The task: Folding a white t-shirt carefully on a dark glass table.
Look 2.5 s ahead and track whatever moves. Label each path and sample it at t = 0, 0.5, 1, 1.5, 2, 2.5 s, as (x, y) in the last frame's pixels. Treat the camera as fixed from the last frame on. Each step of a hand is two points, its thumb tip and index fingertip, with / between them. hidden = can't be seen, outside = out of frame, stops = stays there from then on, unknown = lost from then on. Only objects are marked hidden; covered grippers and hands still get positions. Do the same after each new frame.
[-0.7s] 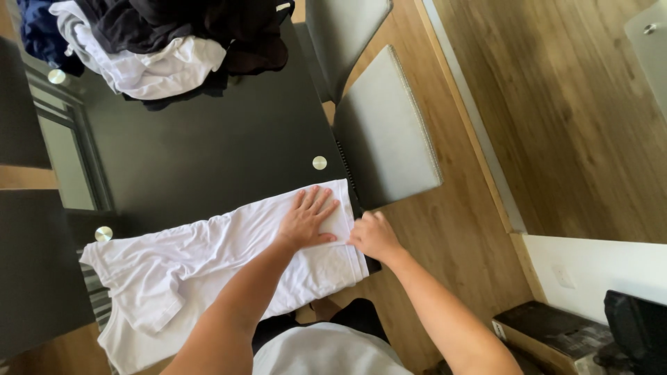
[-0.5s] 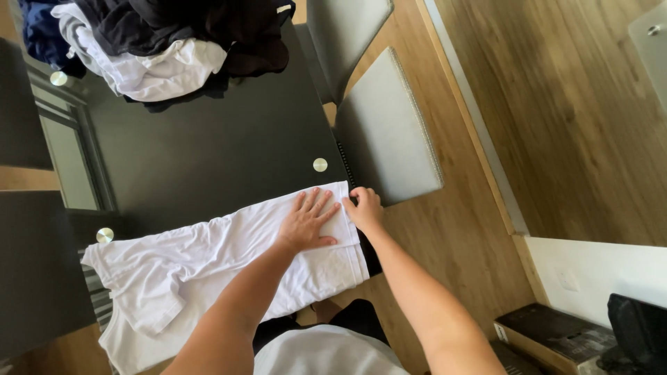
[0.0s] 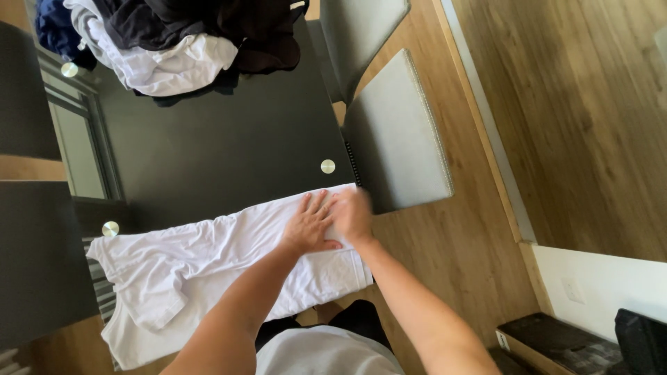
left hand: (341, 247)/(340, 205) (335, 245)/(335, 209) (154, 259)/(126, 259) (116, 272)/(110, 284) (105, 249)/(90, 260) (99, 244)/(96, 254)
right hand: (342, 202)/(343, 194) (345, 205)/(356, 180) (242, 243)/(233, 219) (233, 253)/(237, 211) stops

